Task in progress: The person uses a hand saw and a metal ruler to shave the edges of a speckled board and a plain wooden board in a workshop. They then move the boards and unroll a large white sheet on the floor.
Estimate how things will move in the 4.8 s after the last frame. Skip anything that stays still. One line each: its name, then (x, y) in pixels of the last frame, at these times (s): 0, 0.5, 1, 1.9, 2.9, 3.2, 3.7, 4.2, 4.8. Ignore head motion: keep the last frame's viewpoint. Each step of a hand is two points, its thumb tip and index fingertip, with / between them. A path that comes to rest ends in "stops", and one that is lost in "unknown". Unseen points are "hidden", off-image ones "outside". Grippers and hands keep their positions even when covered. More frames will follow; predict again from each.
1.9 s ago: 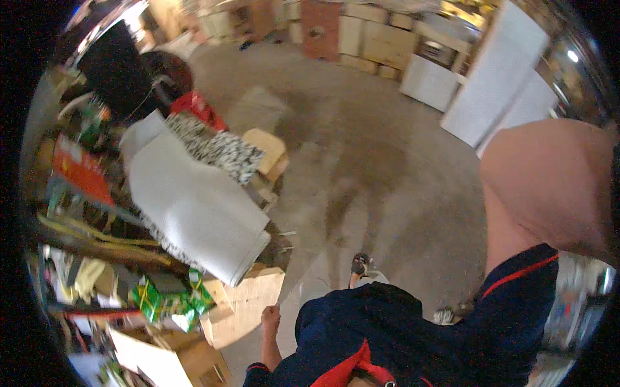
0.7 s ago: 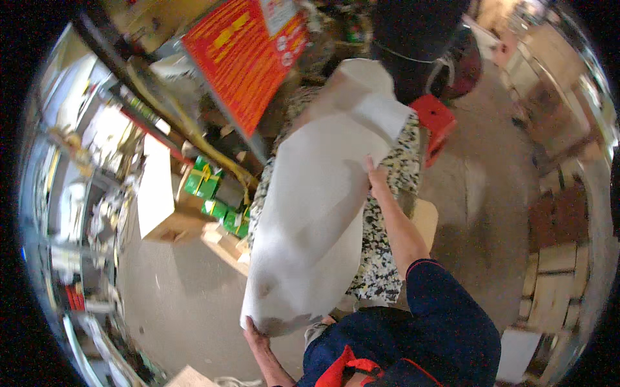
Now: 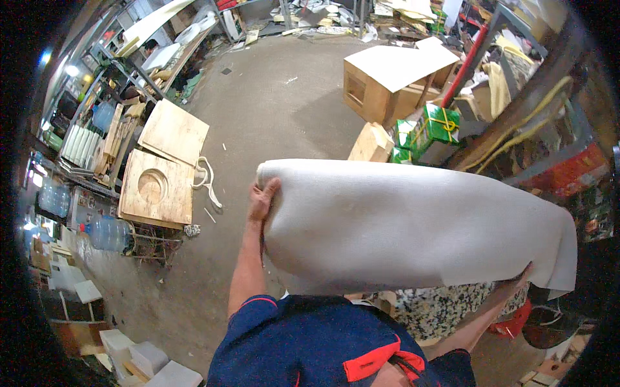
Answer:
large roll of white sheet: (412, 227) (197, 150) (171, 122) (224, 41) outside outside (243, 0) (260, 2) (257, 8)
left hand: (278, 182)/(278, 179) (211, 277)/(211, 284) (233, 192)/(238, 194) (215, 89)/(219, 92) (270, 27)/(269, 33) (244, 33)/(253, 39) (245, 36)/(255, 41) (221, 23)/(223, 32) (218, 40)/(219, 43)
right hand: (529, 273)/(528, 254) (331, 178)/(337, 175) (253, 124)/(255, 127) (242, 65)/(248, 72) (275, 8)/(276, 5) (267, 11)/(268, 9) (259, 15)/(260, 14) (259, 21)/(256, 22) (265, 24)/(265, 25)

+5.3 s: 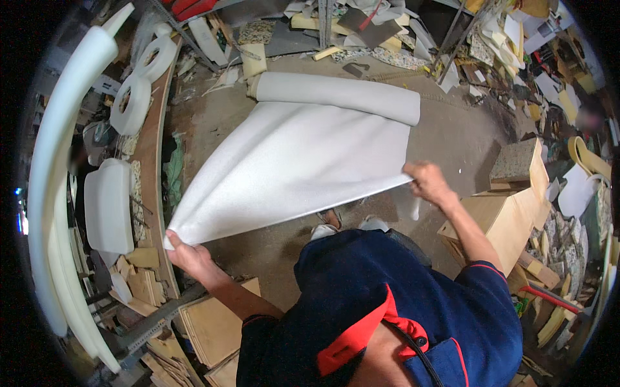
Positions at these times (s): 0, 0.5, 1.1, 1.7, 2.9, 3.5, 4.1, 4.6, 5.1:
large roll of white sheet: (310, 150) (337, 275) (342, 326) (344, 332) (344, 330) (333, 217) stops
left hand: (167, 232)/(170, 227) (194, 348)/(191, 338) (257, 378)/(253, 372) (292, 372)/(288, 370) (293, 370)/(287, 371) (305, 359)/(295, 358) (327, 354)/(323, 351) (348, 344)/(346, 343) (399, 308)/(393, 310)
right hand: (413, 183)/(407, 176) (445, 282)/(441, 277) (420, 347)/(416, 342) (412, 356)/(411, 352) (389, 357)/(390, 355) (392, 373)/(394, 367) (427, 369)/(430, 366) (471, 300)/(473, 294) (496, 256)/(496, 251)

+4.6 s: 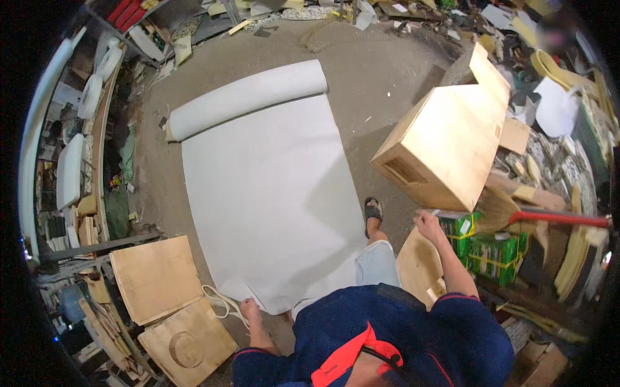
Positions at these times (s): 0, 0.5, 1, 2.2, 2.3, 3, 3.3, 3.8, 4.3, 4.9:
large roll of white sheet: (263, 179) (263, 179) (263, 179) (263, 179) (263, 179) (260, 149) (262, 112) (265, 106) (272, 123) (264, 70)
coiled air hose: (325, 41) (325, 41) (325, 41) (325, 41) (325, 41) (337, 47) (329, 41) stops
left hand: (252, 295)/(253, 296) (285, 232)/(282, 237) (294, 125)/(291, 137) (343, 74)/(352, 76) (335, 86)/(343, 86) (282, 90)/(281, 101) (284, 53)/(271, 59) (301, 78)/(291, 83) (303, 75)/(291, 82) (297, 84)/(290, 92)
right hand: (416, 225)/(418, 218) (436, 152)/(436, 149) (379, 88)/(376, 88) (353, 38)/(352, 40) (349, 40)/(347, 42) (349, 45)/(345, 45) (311, 42)/(303, 39) (295, 34)/(290, 24) (298, 49)/(286, 39) (306, 36)/(300, 33)

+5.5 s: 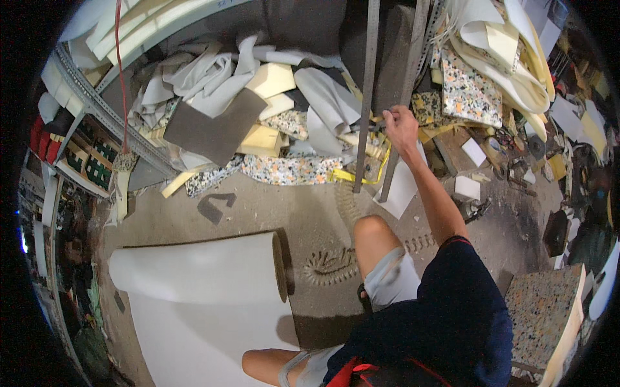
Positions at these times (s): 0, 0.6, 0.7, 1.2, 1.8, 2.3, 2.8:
long metal ruler: (411, 77) (404, 40) (404, 39) (357, 2) (218, 51) (208, 114) (282, 166)
left hand: (246, 357)/(238, 360) (219, 361)/(211, 361) (216, 359)/(210, 357) (200, 300)/(183, 288) (262, 241)/(206, 205) (195, 348)/(181, 342) (243, 354)/(223, 341)
right hand: (385, 111)/(394, 108) (399, 83)/(412, 81) (404, 85)/(414, 85) (356, 57)/(365, 51) (184, 113)/(201, 96) (160, 108)/(164, 139) (227, 346)/(233, 334)

